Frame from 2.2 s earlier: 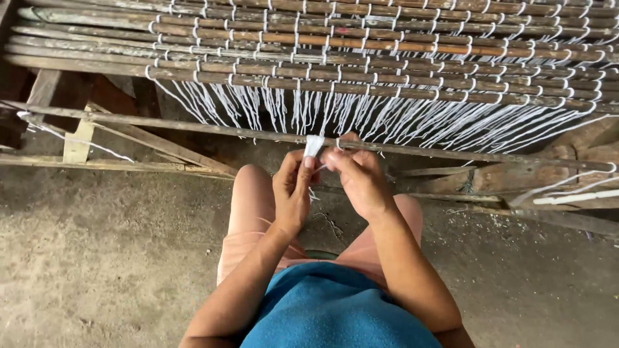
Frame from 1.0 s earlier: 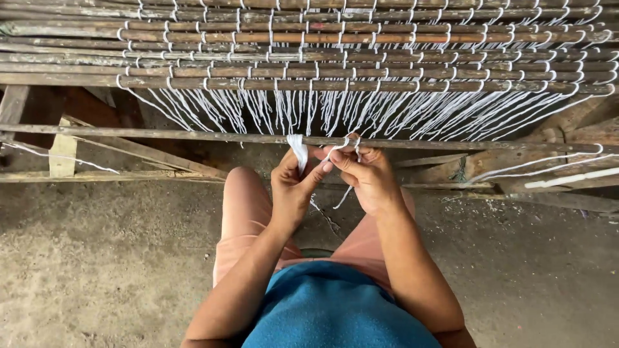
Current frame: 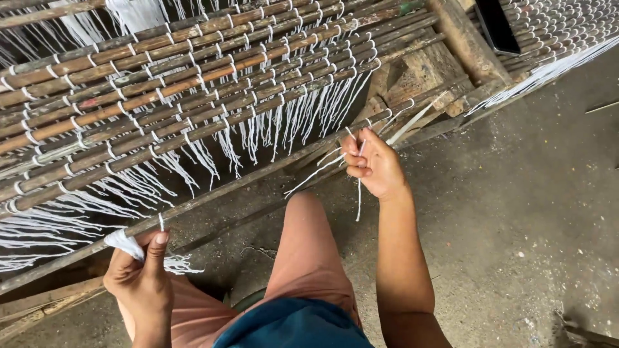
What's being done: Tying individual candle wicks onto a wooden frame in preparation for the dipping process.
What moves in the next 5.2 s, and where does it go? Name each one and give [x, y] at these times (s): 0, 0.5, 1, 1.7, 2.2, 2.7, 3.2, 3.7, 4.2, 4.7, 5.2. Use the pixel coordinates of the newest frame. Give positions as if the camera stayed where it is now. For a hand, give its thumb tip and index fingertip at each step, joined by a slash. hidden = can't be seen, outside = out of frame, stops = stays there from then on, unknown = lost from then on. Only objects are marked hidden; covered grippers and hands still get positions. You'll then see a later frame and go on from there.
small bunch of white wicks: [126, 244] [141, 237] [144, 226] [139, 227] [123, 233] [128, 235] [141, 227] [143, 228] [125, 235] stops
left hand: [165, 235]/[160, 235] [168, 231]/[165, 229] [152, 235]/[157, 229] [135, 242]/[142, 238] [131, 241]/[132, 246] [132, 246]/[137, 243] [140, 235]/[139, 232] [141, 241]/[151, 237] [124, 247]/[134, 243] [132, 240]/[153, 231] [135, 242]/[153, 238]
right hand: [364, 130]/[356, 149] [269, 189]/[271, 198] [158, 226]/[155, 215] [185, 208]/[179, 222] [321, 145]/[313, 162] [315, 152]/[301, 165] [178, 217]/[173, 222] [173, 211]/[172, 216] [187, 215]/[174, 198] [230, 191]/[210, 201] [271, 159]/[255, 178]

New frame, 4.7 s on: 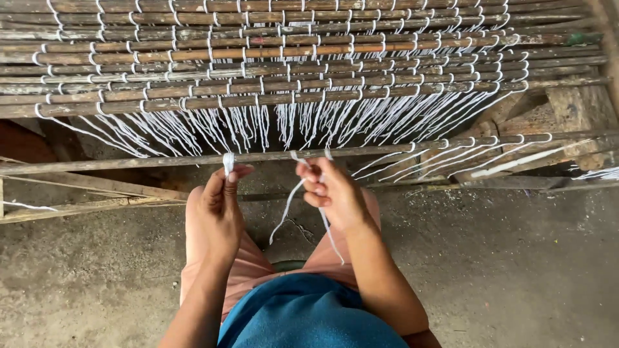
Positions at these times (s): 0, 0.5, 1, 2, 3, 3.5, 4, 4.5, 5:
small bunch of white wicks: [228, 163] [231, 164] [240, 166] [210, 168] [213, 167] [218, 165] [188, 167] [186, 167] [183, 166]
left hand: [234, 169]/[250, 168] [236, 171]/[249, 174] [230, 178]/[239, 175] [208, 178]/[214, 173] [214, 177]/[220, 176] [211, 181]/[215, 176] [189, 180]/[187, 169] [181, 183]/[190, 179] [177, 179]/[184, 179]
right hand: [323, 160]/[300, 163] [367, 146]/[343, 158] [260, 202]/[266, 217] [244, 159]/[247, 159] [281, 191]/[279, 197] [218, 178]/[217, 171] [196, 176]/[195, 162] [203, 161]/[203, 162] [254, 157]/[236, 173]

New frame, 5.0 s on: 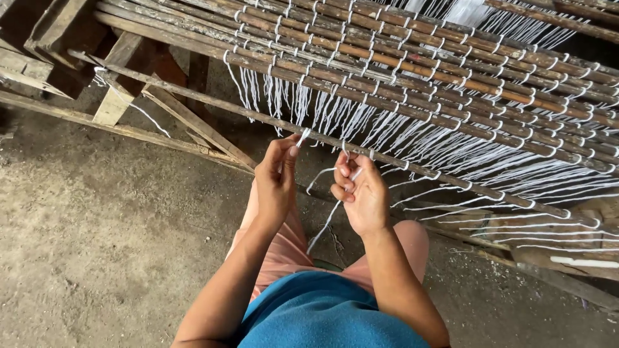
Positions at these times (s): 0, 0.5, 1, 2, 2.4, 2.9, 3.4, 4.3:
small bunch of white wicks: [303, 138] [303, 140] [303, 143] [285, 125] [277, 132] [281, 132] [276, 130] [253, 112]
left hand: [294, 147]/[298, 150] [293, 150]/[299, 155] [292, 159]/[296, 160] [271, 136]/[277, 135] [258, 140]/[266, 139] [257, 142]/[259, 142] [266, 143]/[267, 137] [233, 116]/[237, 117]
right hand: [364, 153]/[340, 161] [318, 189]/[313, 195] [296, 151]/[293, 145] [314, 159]/[310, 159] [298, 202]/[296, 207] [269, 138]/[263, 136] [273, 138]/[267, 141] [288, 142]/[284, 141]

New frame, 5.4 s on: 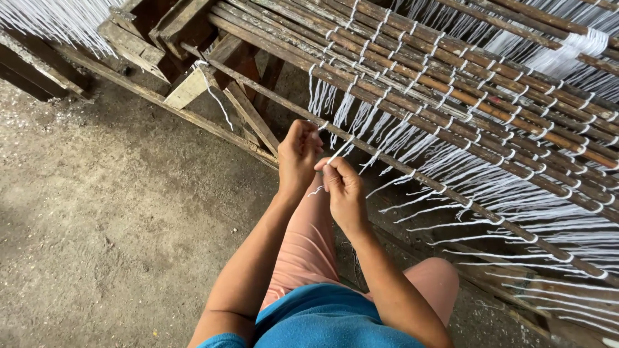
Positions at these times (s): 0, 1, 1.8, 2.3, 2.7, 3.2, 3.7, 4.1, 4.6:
left hand: [313, 134]/[317, 130] [298, 132]/[297, 142] [307, 140]/[309, 142] [314, 142]/[322, 142] [315, 145]/[322, 145] [312, 148]/[316, 146] [308, 136]/[314, 135] [273, 112]/[281, 110] [280, 111]/[289, 110]
right hand: [326, 165]/[315, 169] [617, 340]/outside [538, 284]/[577, 264] [452, 243]/[465, 211] [421, 225]/[430, 191] [391, 206]/[402, 170] [335, 158]/[325, 162] [297, 135]/[296, 143] [316, 146]/[310, 156]

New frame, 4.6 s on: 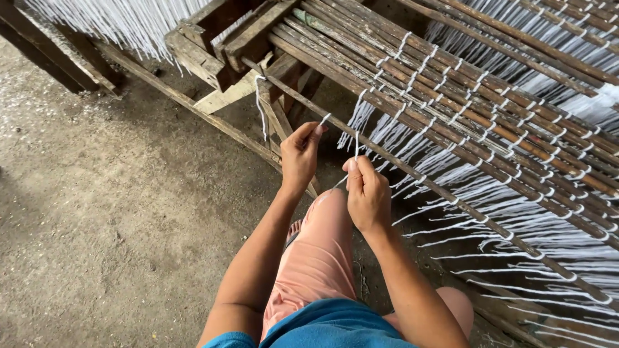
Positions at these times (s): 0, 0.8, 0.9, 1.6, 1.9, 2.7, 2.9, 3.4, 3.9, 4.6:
left hand: [321, 127]/[328, 127] [417, 189]/[413, 189] [406, 173]/[404, 179] [379, 164]/[380, 167] [349, 191]/[351, 181] [338, 256]/[341, 227] stops
right hand: [354, 163]/[346, 172] [431, 219]/[441, 204] [429, 207]/[418, 205] [404, 202]/[406, 184] [458, 234]/[491, 207] [482, 253]/[544, 235] [491, 266]/[547, 248] [517, 277]/[574, 257] [541, 290]/[599, 278] outside

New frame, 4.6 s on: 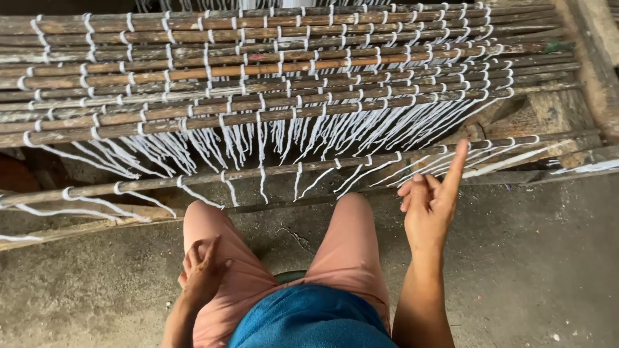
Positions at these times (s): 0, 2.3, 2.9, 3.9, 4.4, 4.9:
brown wooden rod with a thick wick bundle: outside outside outside [353, 78] [374, 129] [396, 130]
left hand: [229, 261]/[220, 237] [24, 182]/[13, 141] [51, 247]/outside unknown
right hand: [419, 175]/[467, 145] [531, 132]/[546, 94] outside unknown

